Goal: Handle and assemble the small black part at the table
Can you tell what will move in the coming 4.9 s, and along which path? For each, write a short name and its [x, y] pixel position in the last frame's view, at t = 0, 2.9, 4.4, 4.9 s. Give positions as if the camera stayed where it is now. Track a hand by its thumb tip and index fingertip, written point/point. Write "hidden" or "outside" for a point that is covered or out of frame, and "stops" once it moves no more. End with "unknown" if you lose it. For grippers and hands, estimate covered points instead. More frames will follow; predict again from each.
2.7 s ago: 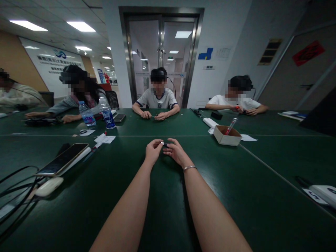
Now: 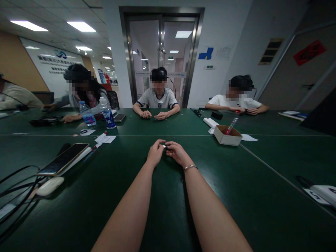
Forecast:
left hand: [162, 145]/[165, 142] [122, 161]/[123, 152] [160, 140]/[160, 143] [159, 139]/[159, 145]

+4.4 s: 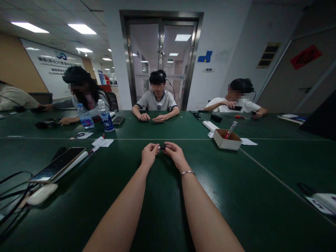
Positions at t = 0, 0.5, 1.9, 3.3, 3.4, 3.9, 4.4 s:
left hand: [158, 144]/[158, 147] [157, 143]/[157, 149] [157, 142]/[157, 139] [176, 143]/[182, 142] [159, 143]/[163, 139] [156, 149]/[160, 150] [161, 152]/[161, 146]

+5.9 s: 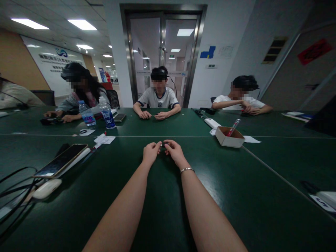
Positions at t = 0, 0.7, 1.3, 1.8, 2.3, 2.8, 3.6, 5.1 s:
left hand: [161, 142]/[160, 149] [160, 141]/[159, 148] [162, 143]/[162, 141] [161, 143]/[162, 141] [162, 144]/[162, 142] [162, 141]/[161, 145] [159, 140]/[159, 149] [162, 143]/[161, 146]

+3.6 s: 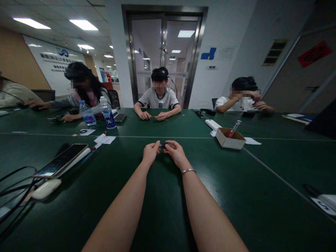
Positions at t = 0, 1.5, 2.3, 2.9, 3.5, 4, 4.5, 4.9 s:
left hand: [160, 141]/[160, 150] [163, 144]/[162, 147] [161, 143]/[162, 148] [161, 144]/[163, 142] [156, 141]/[158, 150] [157, 141]/[158, 150] [162, 146]/[162, 144] [161, 143]/[160, 142]

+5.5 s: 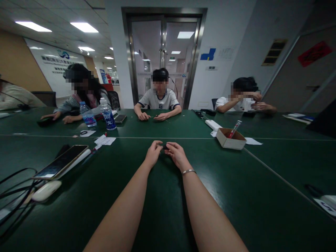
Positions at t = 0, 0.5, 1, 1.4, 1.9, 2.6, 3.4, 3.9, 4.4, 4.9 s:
right hand: [166, 145]/[167, 143] [166, 145]/[168, 144] [166, 145]/[167, 144] [165, 146]/[166, 144] [165, 144]/[165, 145] [162, 146]/[163, 146] [163, 147]/[165, 144] [163, 150]/[164, 144] [162, 149]/[163, 145] [164, 151]/[164, 145]

